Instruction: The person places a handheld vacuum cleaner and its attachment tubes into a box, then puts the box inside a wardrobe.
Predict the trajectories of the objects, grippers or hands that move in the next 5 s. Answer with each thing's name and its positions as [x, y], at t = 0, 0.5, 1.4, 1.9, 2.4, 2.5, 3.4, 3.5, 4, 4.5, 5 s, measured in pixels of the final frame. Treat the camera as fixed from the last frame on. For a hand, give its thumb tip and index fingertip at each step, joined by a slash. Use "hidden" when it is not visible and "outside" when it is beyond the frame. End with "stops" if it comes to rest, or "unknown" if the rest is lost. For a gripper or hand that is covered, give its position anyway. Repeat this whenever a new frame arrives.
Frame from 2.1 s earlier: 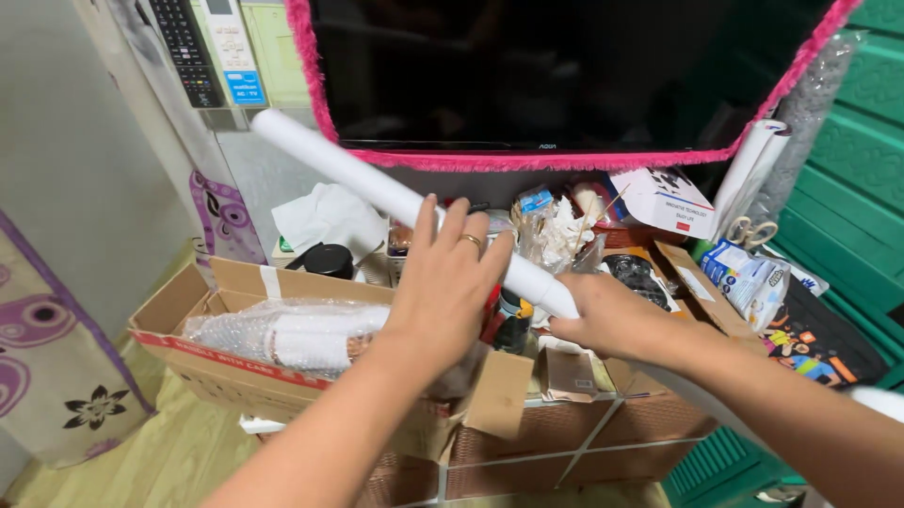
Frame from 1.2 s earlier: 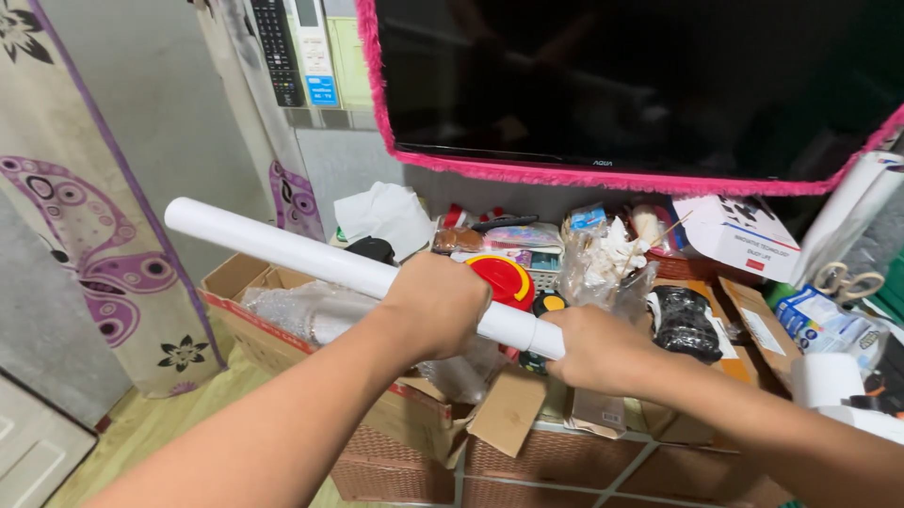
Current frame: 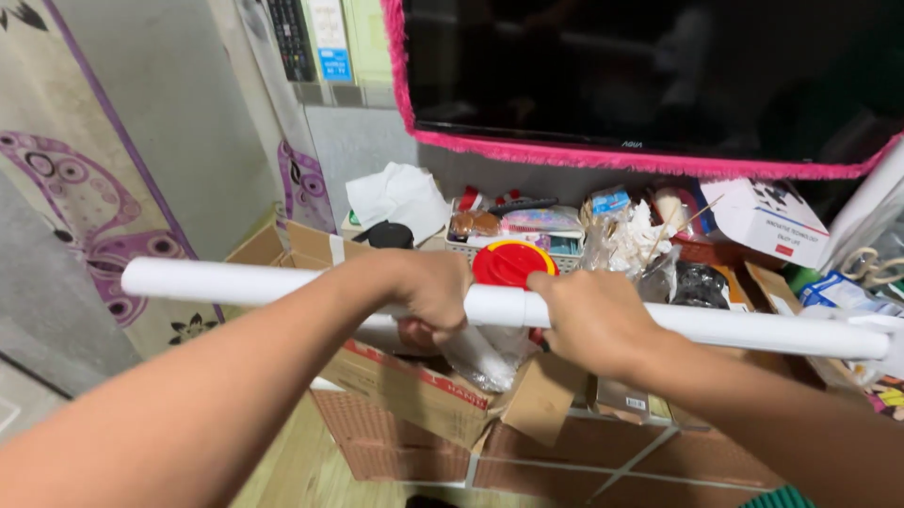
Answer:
white vacuum extension tube: [325, 289] [339, 259] [325, 330] [313, 272] [317, 266] [315, 270] [319, 321] hidden hidden hidden hidden
white vacuum extension tube: [692, 326] [690, 364] [669, 311] [688, 325] [646, 308] [628, 305] [574, 280] [584, 268] [636, 216] [726, 238] [652, 303]
white vacuum floor nozzle: [883, 343] [875, 395] [835, 283] [821, 458] [717, 433] [696, 424] [633, 392] [645, 389] [580, 448] [563, 454] [409, 390]
left hand: [442, 331]/[445, 332] [452, 326]/[451, 309] [413, 371]/[442, 352] [372, 177]/[356, 170] [221, 202]/[234, 216] [231, 214]/[238, 224] [300, 291]/[267, 233] [319, 287]/[292, 254] [577, 334]/[554, 300] [623, 438]/[621, 417] [508, 409]/[500, 384]
right hand: [559, 323]/[539, 300] [543, 345]/[532, 319] [546, 331]/[529, 303] [574, 262]/[579, 234] [556, 234]/[563, 219] [537, 234]/[548, 213] [493, 228]/[504, 214] [504, 217]/[521, 212] [591, 99]/[613, 109] [752, 106]/[765, 125] [676, 234]/[701, 220]

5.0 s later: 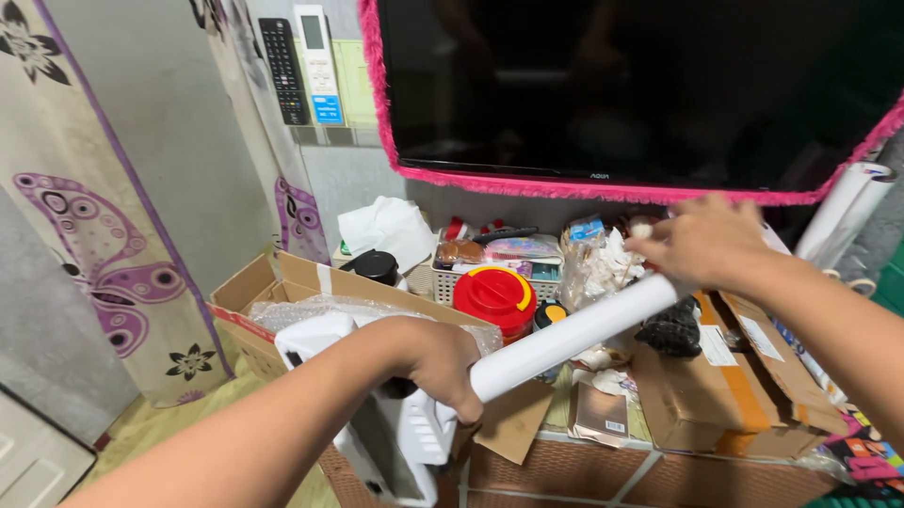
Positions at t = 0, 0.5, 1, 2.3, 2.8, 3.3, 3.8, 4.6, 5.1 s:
white vacuum extension tube: [607, 319] [617, 355] [602, 358] [610, 350] [613, 335] [627, 297] [593, 345] [591, 303] [560, 327]
white vacuum floor nozzle: [374, 409] [366, 262] [406, 223] [398, 218] [413, 200] [356, 291] [390, 228] [340, 291] [342, 238]
left hand: [468, 425]/[465, 402] [415, 329]/[416, 301] [416, 241]/[437, 222] [415, 243]/[437, 242] [429, 233]/[436, 221] [391, 276]/[405, 247] [414, 243]/[422, 232] [368, 272]/[391, 250] [343, 245]/[362, 232]
right hand: [630, 253]/[655, 240] [504, 355]/[502, 349] [488, 337]/[502, 328] [481, 308]/[477, 281] [487, 302]/[494, 293] [487, 289]/[490, 258] [478, 308]/[459, 284] [479, 306]/[473, 268] [479, 321]/[460, 284]

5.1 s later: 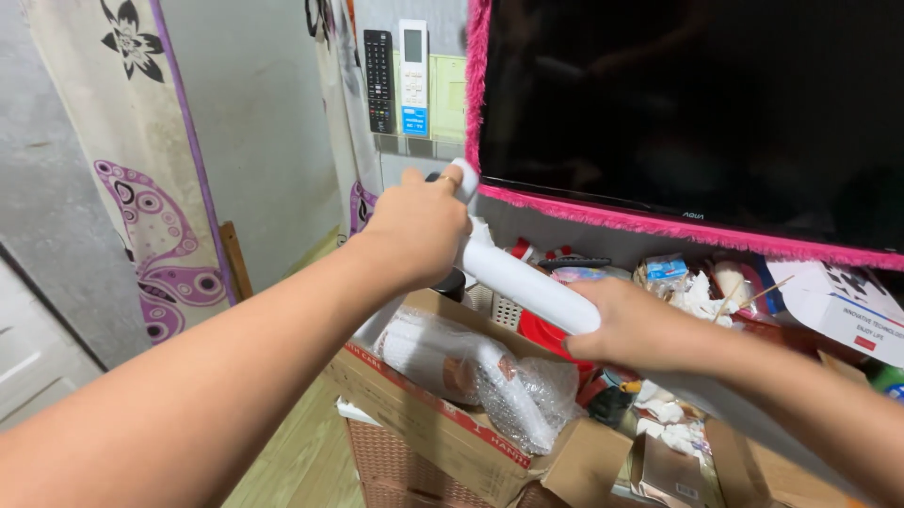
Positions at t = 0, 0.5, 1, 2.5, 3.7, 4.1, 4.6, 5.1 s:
white vacuum extension tube: [657, 370] [603, 334] [663, 339] hidden hidden hidden hidden hidden
white vacuum floor nozzle: [431, 247] [381, 161] [284, 276] [317, 301] [324, 322] [336, 321] [356, 312] [434, 354]
bubble-wrapped handheld vacuum: [459, 367] [459, 367] [459, 367] [435, 343] [432, 326] [447, 350] [460, 363] [420, 345]
left hand: [433, 254]/[450, 242] [392, 209]/[407, 205] [302, 252]/[303, 236] [302, 280]/[301, 275] [315, 305]/[314, 307] [332, 302]/[324, 306] [350, 285]/[344, 290] [464, 327]/[423, 353]
right hand: [566, 350]/[544, 308] [529, 345]/[533, 337] [575, 297]/[595, 255] [467, 340]/[473, 331] [479, 354]/[484, 326] [476, 374]/[477, 350] [473, 371]/[480, 339] [482, 385]/[467, 369]

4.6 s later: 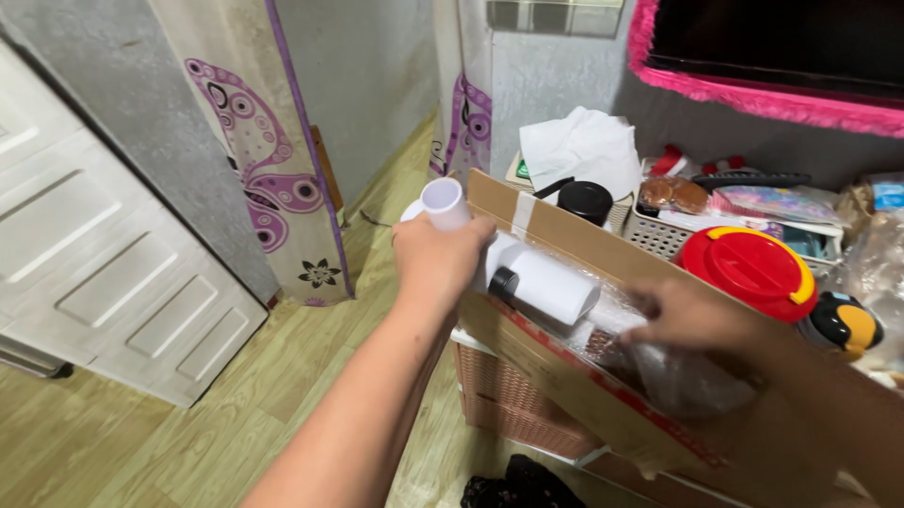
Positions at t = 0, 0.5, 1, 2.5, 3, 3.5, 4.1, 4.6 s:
white vacuum floor nozzle: [506, 265] [600, 325] [606, 327] stops
long cardboard box with red tape: [586, 346] [586, 346] [586, 346] [563, 332] [559, 323] [561, 324] [547, 316] [534, 320]
bubble-wrapped handheld vacuum: [600, 322] [559, 295] stops
left hand: [487, 224]/[473, 227] [640, 289]/[568, 313] [584, 337]/[574, 318] [557, 370]/[543, 352] [547, 283]/[522, 259] [464, 263]/[442, 260] [509, 308]/[474, 264] [512, 310]/[475, 241]
right hand: [622, 336]/[625, 294] [645, 360]/[619, 335] [662, 356]/[652, 337] [659, 369]/[656, 390] [644, 429]/[644, 386] [646, 437]/[628, 387] [649, 400]/[669, 350] [614, 400]/[646, 299]

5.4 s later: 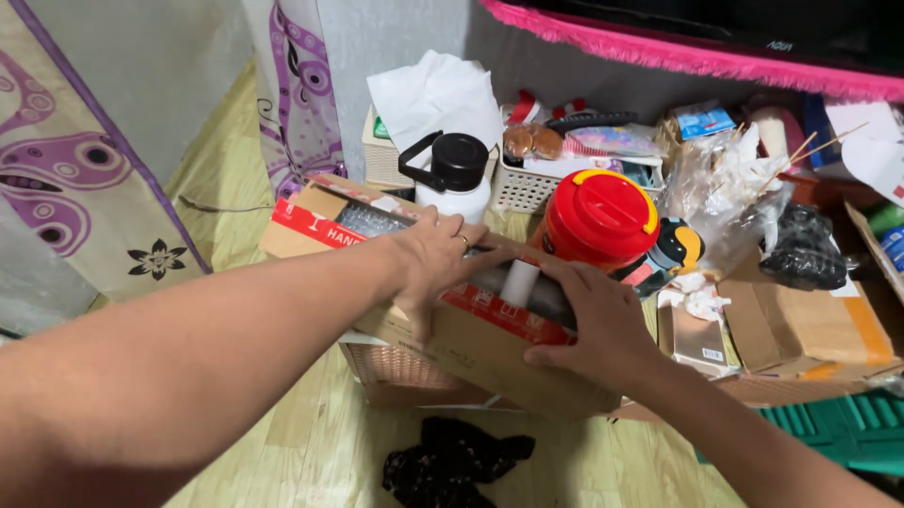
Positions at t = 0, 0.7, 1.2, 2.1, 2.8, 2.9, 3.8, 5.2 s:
white vacuum floor nozzle: [517, 286] [517, 286] [515, 300] [568, 383] [444, 483] [432, 495] [381, 501] outside
long cardboard box with red tape: [445, 299] [446, 299] [454, 320] [494, 411] outside outside outside outside
bubble-wrapped handheld vacuum: [473, 268] [473, 268] [469, 283] [516, 384] [397, 503] outside outside outside
brown woven-pattern plastic cabinet door: hidden hidden hidden hidden hidden hidden [483, 387] [460, 397]
left hand: [410, 348]/[511, 245] [420, 354]/[506, 245] [440, 343]/[458, 307] [463, 438]/[492, 411] outside outside outside outside
right hand: [531, 360]/[540, 256] [612, 322]/[601, 326] [617, 305]/[605, 293] [638, 306]/[637, 302] [517, 380]/[513, 376] [505, 388]/[502, 381] [439, 423]/[438, 418] [462, 475]/[445, 454]

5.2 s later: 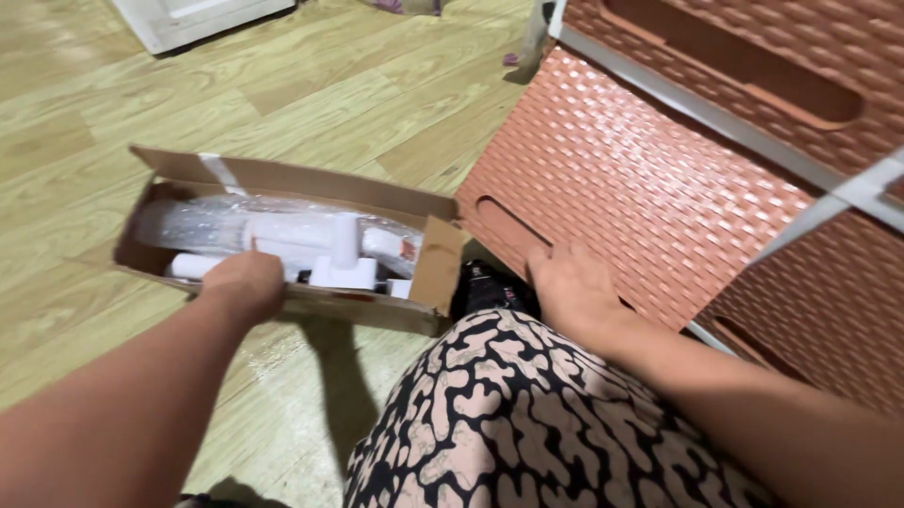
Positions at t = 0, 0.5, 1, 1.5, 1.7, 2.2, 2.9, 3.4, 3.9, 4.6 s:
white vacuum floor nozzle: [343, 265] [383, 260] [358, 240] [352, 245] [350, 237] [369, 210] stops
long cardboard box with red tape: [290, 254] [279, 269] [272, 261] [270, 246] [264, 232] [309, 208] stops
bubble-wrapped handheld vacuum: [282, 234] [270, 244] [270, 237] [261, 230] [262, 216] [302, 194] stops
brown woven-pattern plastic cabinet door: [621, 198] [626, 185] [635, 153] [654, 119] [648, 123] [669, 133] stops
dark brown cloth: hidden hidden hidden [655, 172] [655, 172] [655, 172] [655, 172] hidden hidden [616, 227]
left hand: [268, 294]/[265, 292] [413, 264]/[370, 208] [466, 261]/[432, 213] [465, 267]/[435, 214] [460, 264]/[439, 212] [453, 254]/[445, 207] [457, 234]/[452, 189] [460, 232]/[450, 186] [464, 234]/[454, 190] [477, 233]/[464, 193]
right hand: [541, 302]/[539, 266] [589, 252]/[590, 222] [612, 210]/[615, 184] [668, 159]/[686, 141] [672, 159]/[678, 150] [619, 297]/[620, 266] [647, 228]/[677, 246] [638, 226]/[653, 242] unknown

